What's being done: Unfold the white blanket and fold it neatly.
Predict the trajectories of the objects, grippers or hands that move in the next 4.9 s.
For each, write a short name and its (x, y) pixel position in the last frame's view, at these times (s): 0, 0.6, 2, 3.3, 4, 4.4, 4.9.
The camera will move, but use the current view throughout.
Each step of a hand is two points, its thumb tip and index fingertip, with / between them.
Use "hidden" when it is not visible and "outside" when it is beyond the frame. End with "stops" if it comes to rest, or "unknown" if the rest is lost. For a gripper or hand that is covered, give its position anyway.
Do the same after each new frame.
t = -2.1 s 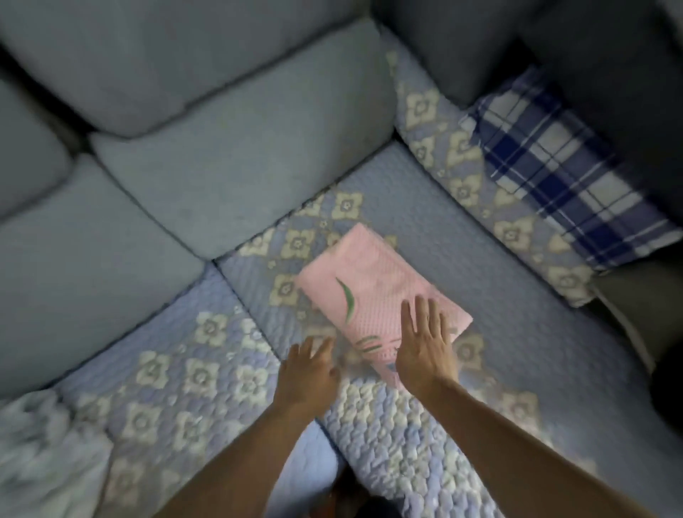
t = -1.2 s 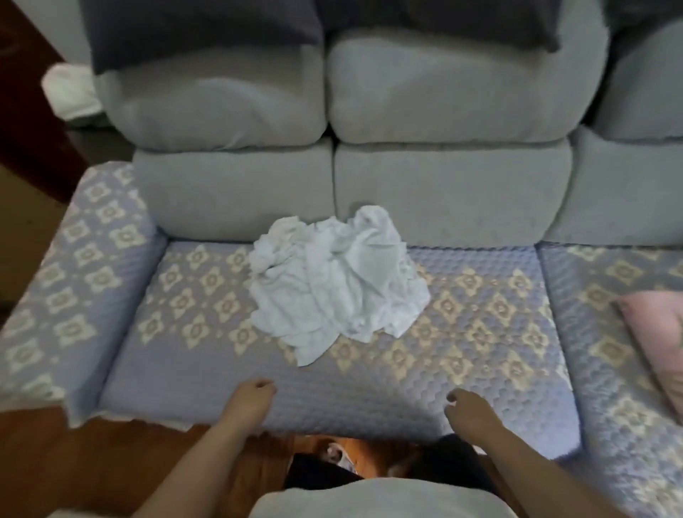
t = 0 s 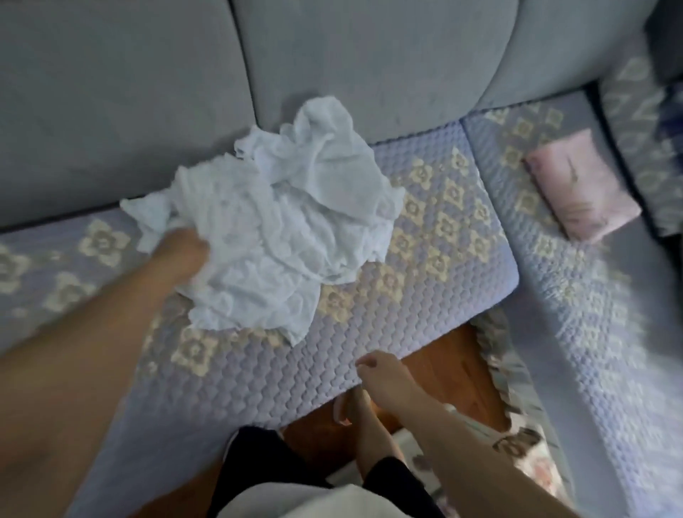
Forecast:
white lace blanket: (251, 230) (294, 304) (198, 231) (509, 268) (530, 260) (365, 353) (333, 341)
left hand: (196, 232)/(190, 241) (338, 465)/(384, 468) unknown
right hand: (363, 367)/(356, 370) outside/(287, 439) unknown

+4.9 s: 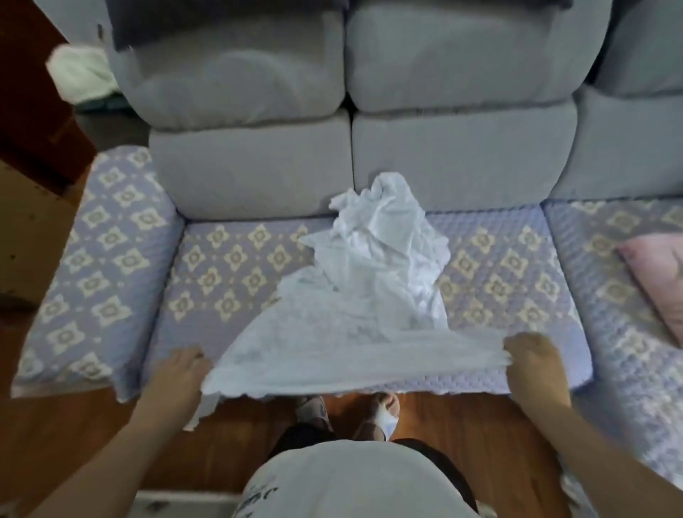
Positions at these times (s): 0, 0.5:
white lace blanket: (352, 326) (339, 339)
left hand: (193, 389)/(201, 377) (192, 301)/(199, 291)
right hand: (526, 384)/(513, 373) (494, 350)/(477, 337)

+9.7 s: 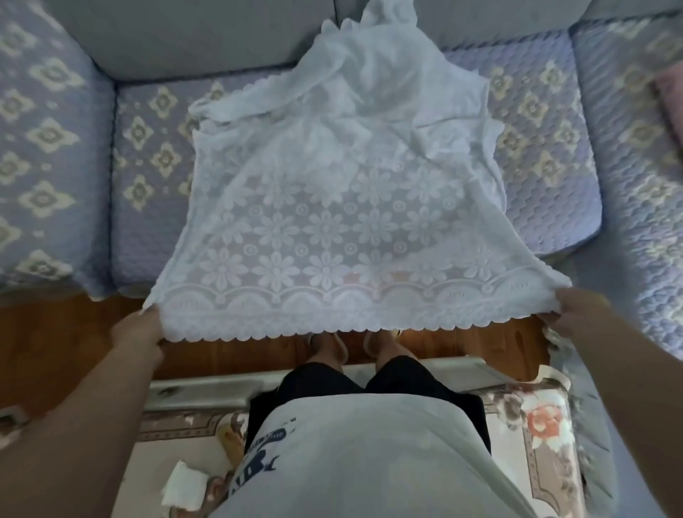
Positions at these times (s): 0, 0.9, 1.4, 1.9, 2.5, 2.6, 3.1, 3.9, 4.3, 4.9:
white lace blanket: (347, 208) (326, 120) (321, 111) (323, 110) (338, 119) (338, 117) (359, 94) outside outside outside
left hand: (151, 307)/(150, 309) (328, 253)/(321, 247) (324, 236)/(337, 238) (329, 241)/(341, 241) (325, 240)/(327, 240) (310, 233)/(312, 233) (326, 155)/(367, 158) unknown
right hand: (551, 300)/(551, 297) (352, 236)/(351, 232) (342, 242)/(328, 231) (339, 244)/(328, 232) (379, 284)/(363, 227) (395, 290)/(382, 243) (368, 268)/(375, 233) (431, 191)/(455, 148) outside outside

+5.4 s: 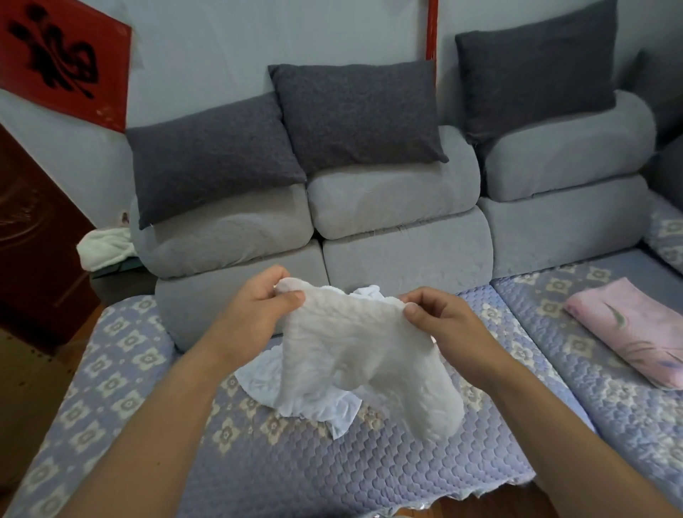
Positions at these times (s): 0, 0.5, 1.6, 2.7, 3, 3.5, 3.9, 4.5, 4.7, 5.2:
white lace blanket: (357, 352) (356, 364) (347, 370) (344, 375) (345, 381) (344, 383) (339, 368) (366, 382) (362, 379) (370, 381)
left hand: (305, 293)/(294, 303) (319, 300)/(332, 302) (317, 322)/(324, 311) (315, 328)/(323, 319) (325, 333)/(326, 325) (324, 321)/(334, 326) (305, 281)/(316, 288) (370, 339)/(355, 353) (352, 328)/(349, 339) (368, 341)/(366, 341)
right hand: (405, 305)/(397, 314) (374, 334)/(368, 334) (353, 335)/(351, 326) (358, 337)/(346, 330) (337, 336)/(340, 343) (333, 330)/(337, 337) (355, 345)/(376, 356) (361, 338)/(363, 341) (376, 367)/(403, 363) (372, 343)/(384, 357)

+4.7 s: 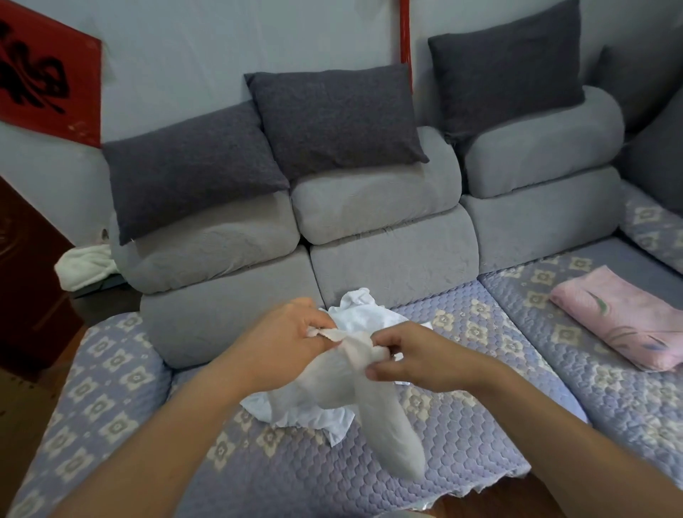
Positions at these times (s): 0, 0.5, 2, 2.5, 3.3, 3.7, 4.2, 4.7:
white lace blanket: (352, 385) (360, 386) outside outside outside outside (319, 337) (395, 333)
left hand: (340, 334)/(337, 346) (356, 346)/(354, 346) outside unknown
right hand: (366, 372)/(393, 366) (360, 348)/(373, 360) outside unknown

